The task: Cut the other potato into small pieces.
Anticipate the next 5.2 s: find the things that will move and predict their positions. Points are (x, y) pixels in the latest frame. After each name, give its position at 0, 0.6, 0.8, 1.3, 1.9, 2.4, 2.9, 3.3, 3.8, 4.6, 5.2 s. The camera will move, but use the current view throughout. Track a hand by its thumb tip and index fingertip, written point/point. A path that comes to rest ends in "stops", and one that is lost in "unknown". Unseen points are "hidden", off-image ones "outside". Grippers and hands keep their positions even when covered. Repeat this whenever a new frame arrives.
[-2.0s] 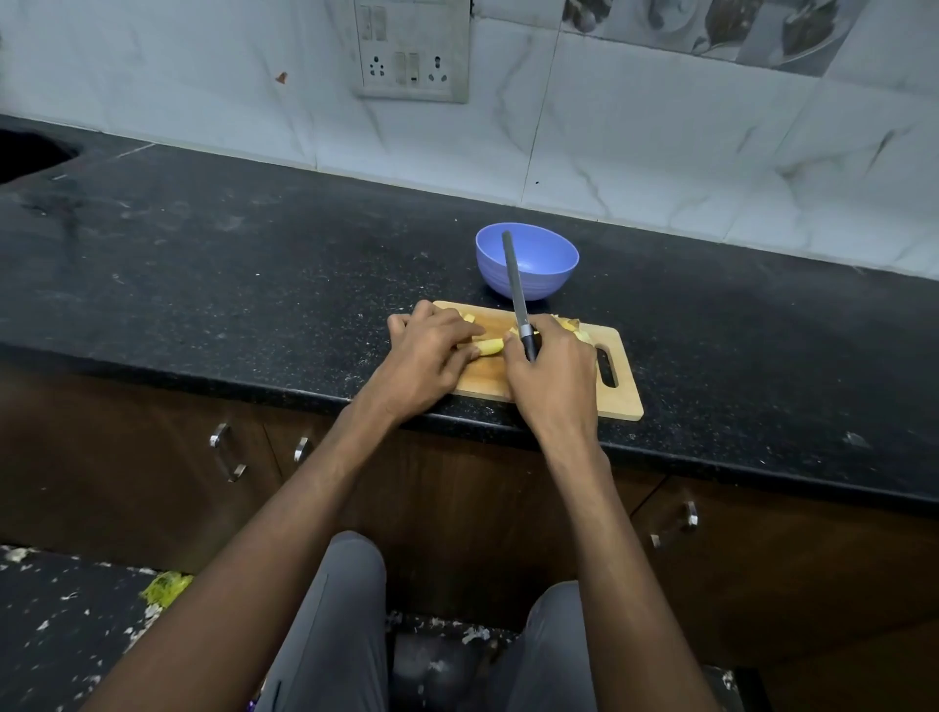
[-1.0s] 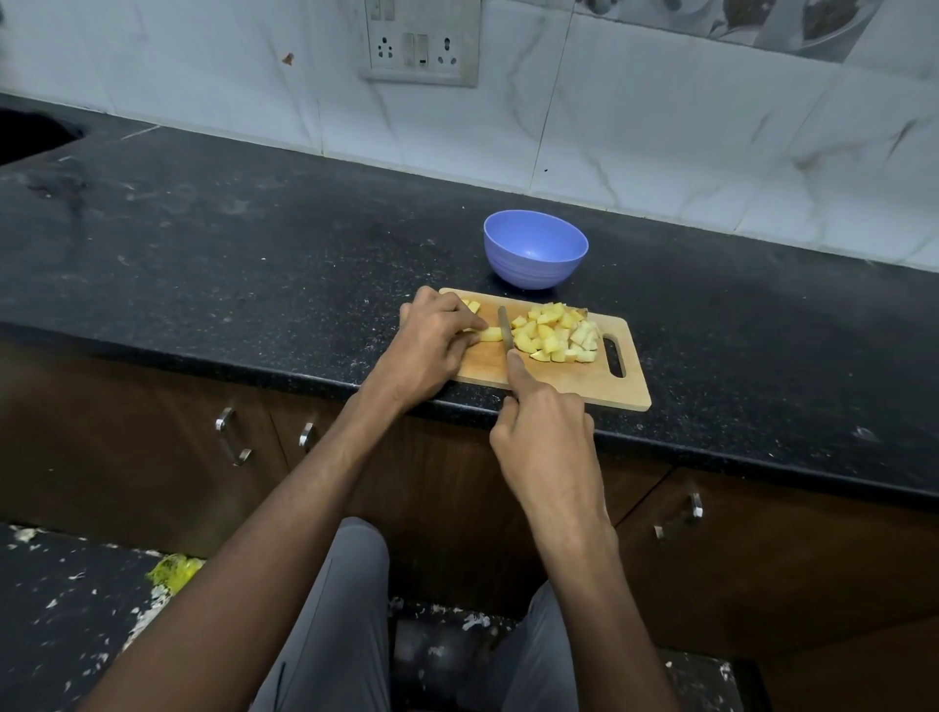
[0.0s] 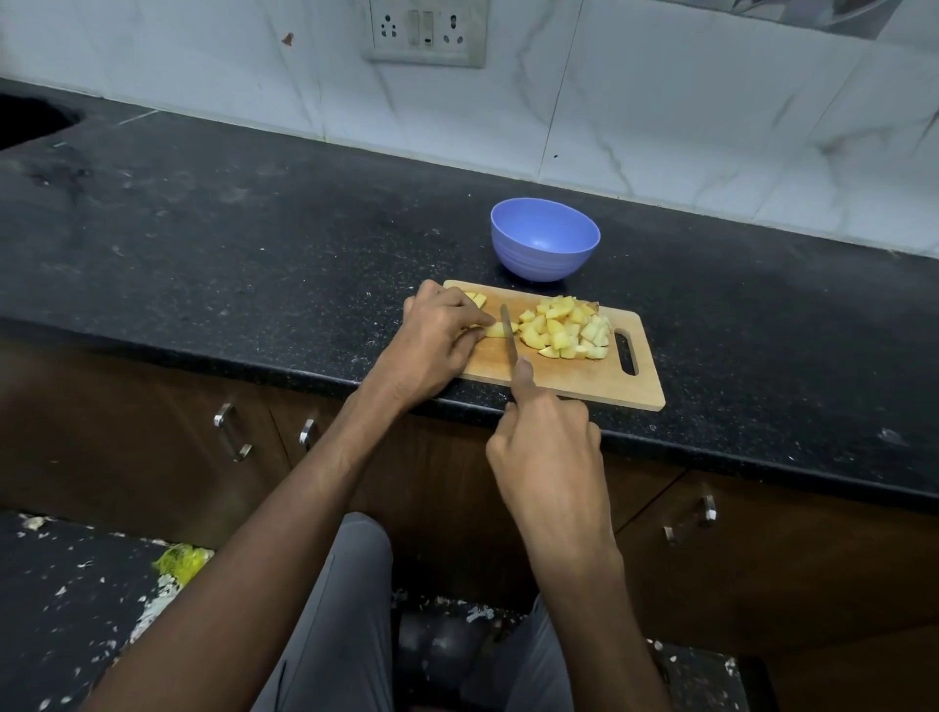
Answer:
black-handled kitchen knife: (512, 352) (513, 356) (520, 351) (508, 357) (503, 358) (510, 374) (504, 368) (501, 367) (564, 290) (525, 286) (502, 368)
left hand: (480, 329)/(490, 317) (481, 328)/(493, 300) (480, 325)/(490, 292) (477, 329)/(486, 309) (481, 336)/(488, 310) (472, 338)/(478, 314) (476, 336)/(479, 314) (475, 336)/(480, 316) (470, 337)/(481, 318) (470, 337)/(480, 316) (474, 338)/(467, 333)
right hand: (513, 396)/(529, 337) (510, 389)/(522, 343) (515, 381)/(531, 329) (509, 393)/(523, 339) (507, 405)/(521, 345) (511, 402)/(521, 350) (510, 407)/(518, 347) (505, 406)/(512, 348) (517, 340)/(553, 319) (516, 334)/(530, 312) (500, 388)/(506, 359)

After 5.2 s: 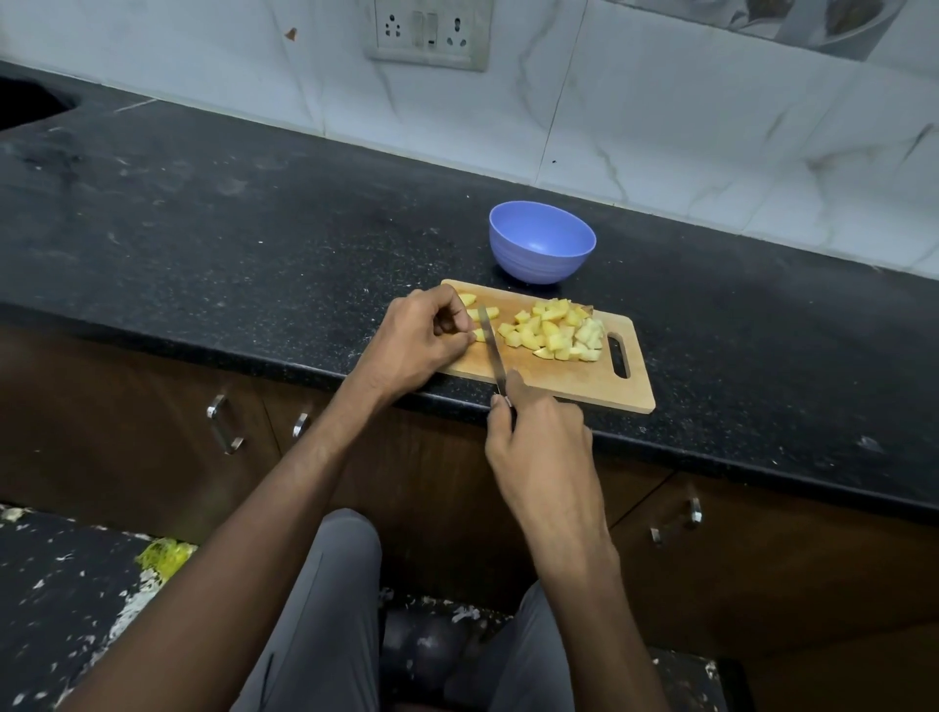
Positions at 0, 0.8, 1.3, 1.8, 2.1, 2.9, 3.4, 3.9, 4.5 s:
black-handled kitchen knife: (497, 367) (517, 391) (627, 278) (626, 291) (629, 292) (621, 298) (518, 374) (519, 360) (520, 350)
peeled potato strip: (478, 335) (476, 337) (493, 337) (504, 333) hidden hidden hidden hidden hidden
peeled potato strip: (483, 313) (483, 313) (483, 313) hidden hidden (477, 315) (464, 309) stops
left hand: (470, 337)/(463, 332) (467, 341)/(472, 329) (494, 335)/(490, 323) (508, 343)/(501, 329) (529, 331)/(539, 307) (467, 320)/(463, 303) (458, 313)/(448, 304) (457, 318)/(449, 308) (463, 320)/(453, 309)
right hand: (496, 386)/(501, 358) (527, 400)/(506, 392) (623, 294)/(604, 293) (622, 309)/(605, 304) (626, 310)/(610, 301) (618, 311)/(600, 306) (533, 395)/(518, 377) (529, 375)/(520, 370) (528, 366)/(524, 344)

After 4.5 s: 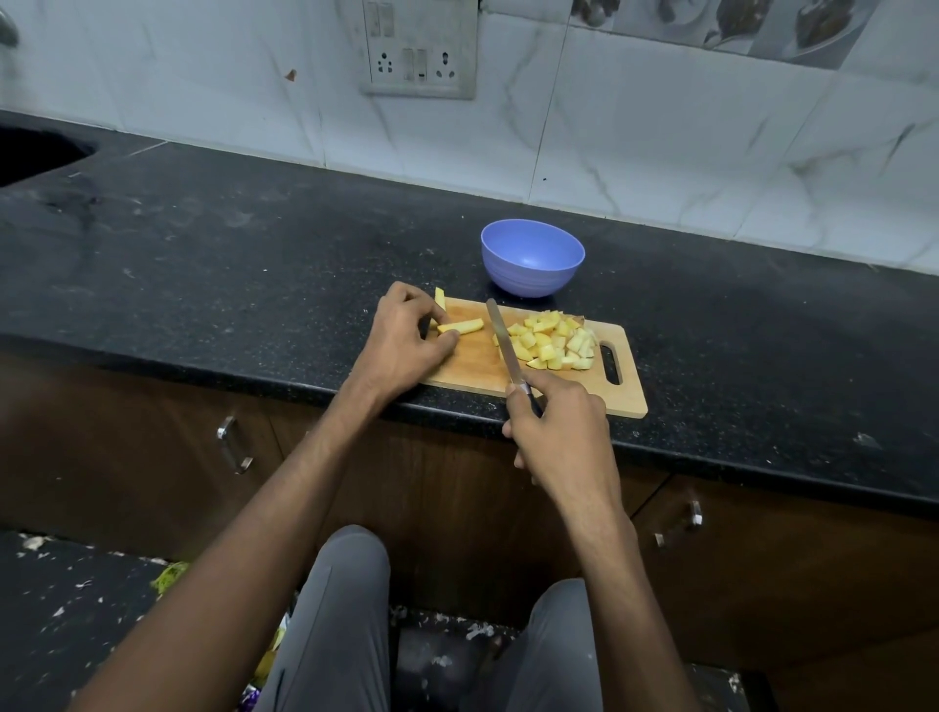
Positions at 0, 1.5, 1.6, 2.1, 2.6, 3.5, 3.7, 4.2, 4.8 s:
black-handled kitchen knife: (511, 361) (509, 377) (508, 380) (490, 372) (487, 370) (478, 369) (471, 368) (480, 360) (465, 372)
left hand: (457, 335)/(448, 325) (455, 347)/(450, 333) (454, 345)/(450, 331) (455, 347)/(451, 331) (444, 348)/(451, 332) stops
right hand: (518, 376)/(515, 356) (506, 395)/(523, 348) (507, 401)/(520, 358) (497, 403)/(500, 368) (490, 404)/(495, 369) (487, 403)/(488, 372) (478, 406)/(486, 367) (476, 381)/(478, 357) (470, 407)/(470, 378)

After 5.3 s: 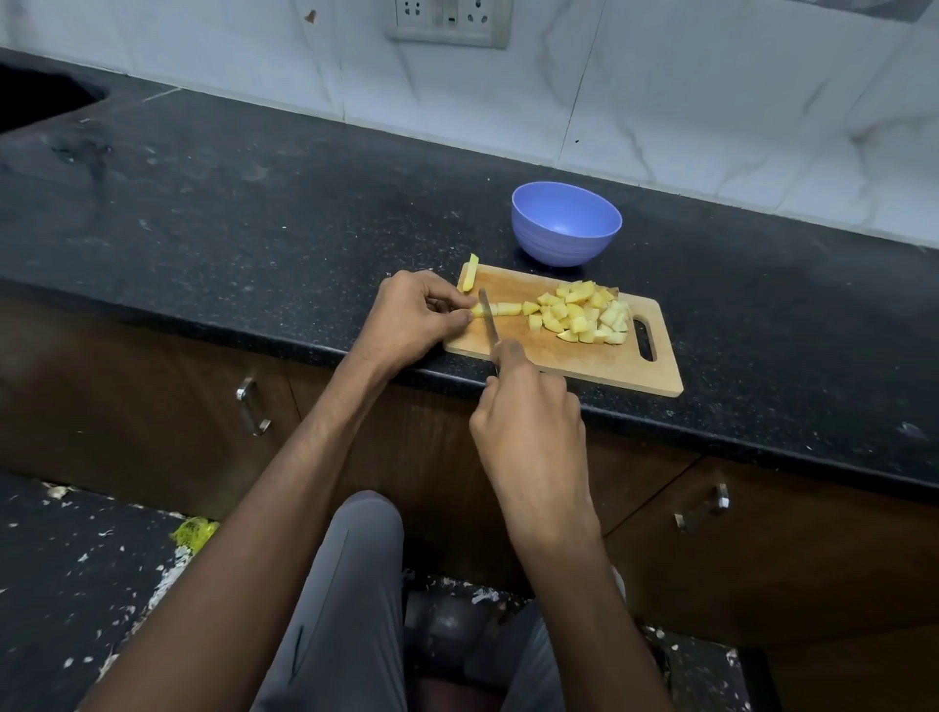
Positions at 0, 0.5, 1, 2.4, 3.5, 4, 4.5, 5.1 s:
black-handled kitchen knife: (491, 333) (586, 287) (637, 265) (646, 271) (640, 275) (577, 269) (529, 326) (517, 327)
peeled potato strip: (481, 310) (492, 310) (515, 310) hidden hidden hidden hidden hidden
peeled potato strip: (469, 273) (469, 273) (469, 273) hidden (477, 270) (495, 291) stops
left hand: (467, 317)/(473, 301) (485, 326)/(481, 290) (517, 307)/(515, 295) (557, 267)/(537, 289) (477, 283)/(470, 267) (475, 286)/(483, 277) (476, 290)/(484, 283) (475, 293)/(484, 285)
right hand: (501, 373)/(504, 332) (592, 311)/(593, 287) (635, 283)/(645, 263) (642, 286)/(657, 268) (638, 287)/(652, 268) (582, 303)/(587, 278) (530, 353)/(533, 320) (523, 352)/(526, 320)

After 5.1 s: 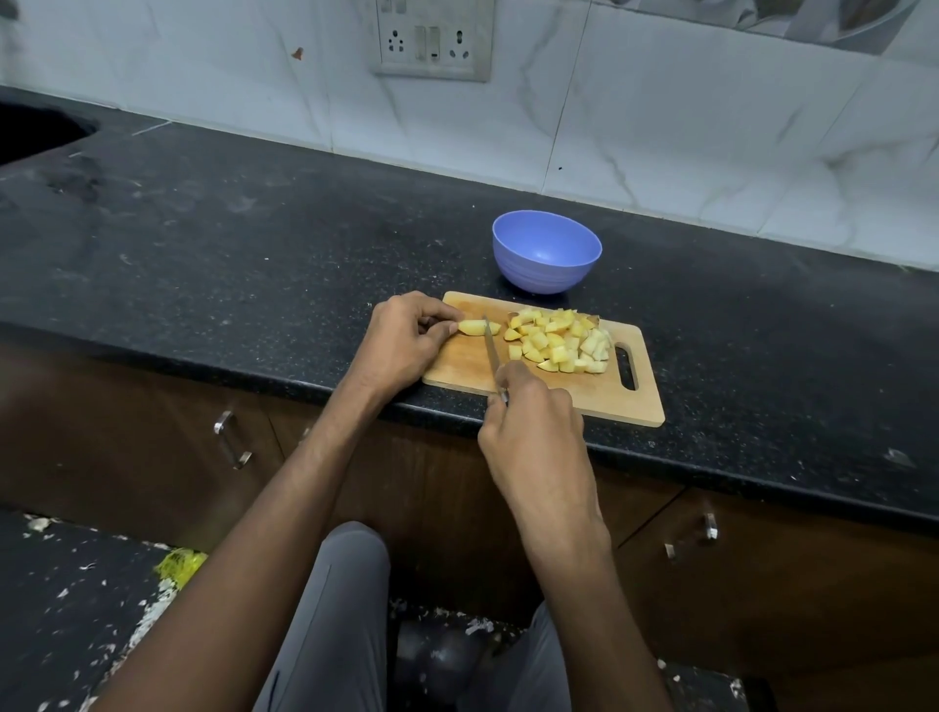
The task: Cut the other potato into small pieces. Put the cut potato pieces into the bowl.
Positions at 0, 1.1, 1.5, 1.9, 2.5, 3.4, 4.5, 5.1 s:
black-handled kitchen knife: (493, 360) (479, 360) (488, 361) (474, 358) (470, 366) (654, 346) (642, 365) (645, 374)
left hand: (454, 323)/(463, 315) (451, 324)/(458, 315) (451, 325)/(450, 313) (451, 326)/(449, 317) (452, 327)/(447, 321) (481, 355)/(478, 337) (473, 330)/(475, 326) (466, 325)/(470, 322)
right hand: (499, 386)/(502, 353) (486, 393)/(490, 361) (484, 382)/(486, 358) (478, 388)/(481, 357) (472, 392)/(475, 374) (642, 369)/(654, 355) (639, 374)/(646, 389) (579, 271)/(592, 289)

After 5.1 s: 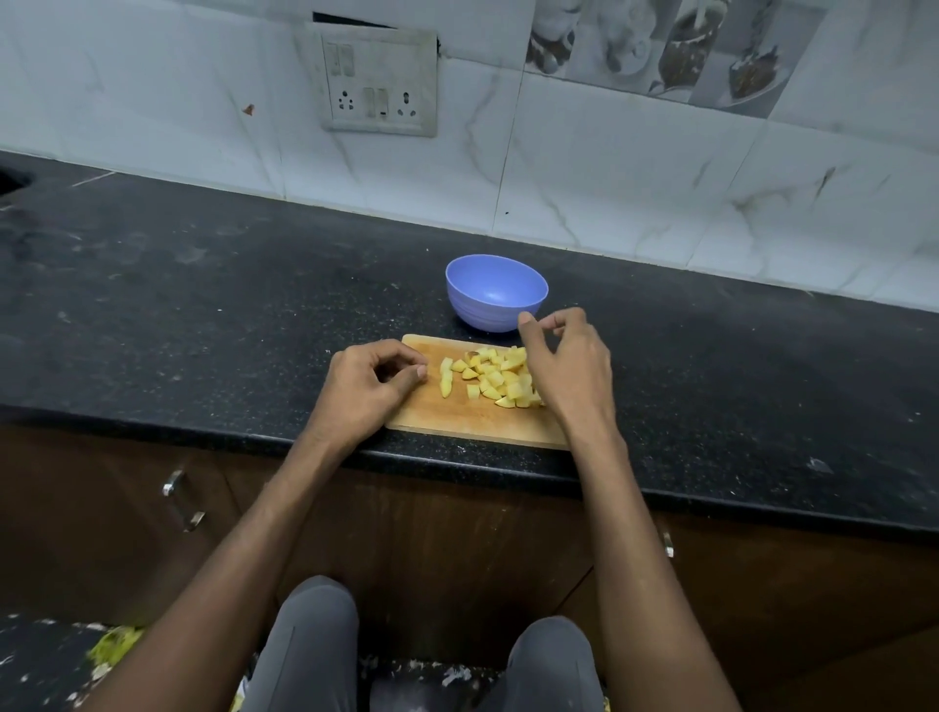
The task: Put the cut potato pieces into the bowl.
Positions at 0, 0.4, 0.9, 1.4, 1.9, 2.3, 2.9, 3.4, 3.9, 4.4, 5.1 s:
handful of diced potato: (505, 376) (505, 376) (472, 363) (470, 360) (475, 348) (496, 334) (544, 320) (575, 284) (533, 232) (511, 245) (489, 291)
left hand: (425, 367)/(428, 365) (416, 351)/(429, 339) (458, 307)/(470, 335) (478, 298)/(498, 329) (472, 285)/(499, 316) (469, 289)/(500, 321) (460, 289)/(500, 341) (457, 291)/(501, 346) (450, 292)/(494, 347) (444, 291)/(492, 342) (422, 279)/(477, 325)
right hand: (526, 313)/(541, 328) (488, 324)/(502, 341) (454, 354)/(468, 345) (450, 355)/(458, 328) (456, 331)/(454, 326) (477, 316)/(491, 355) (531, 300)/(521, 318) (579, 258)/(580, 265) (537, 207)/(527, 213) (510, 220)/(503, 219) (537, 266)/(517, 272)

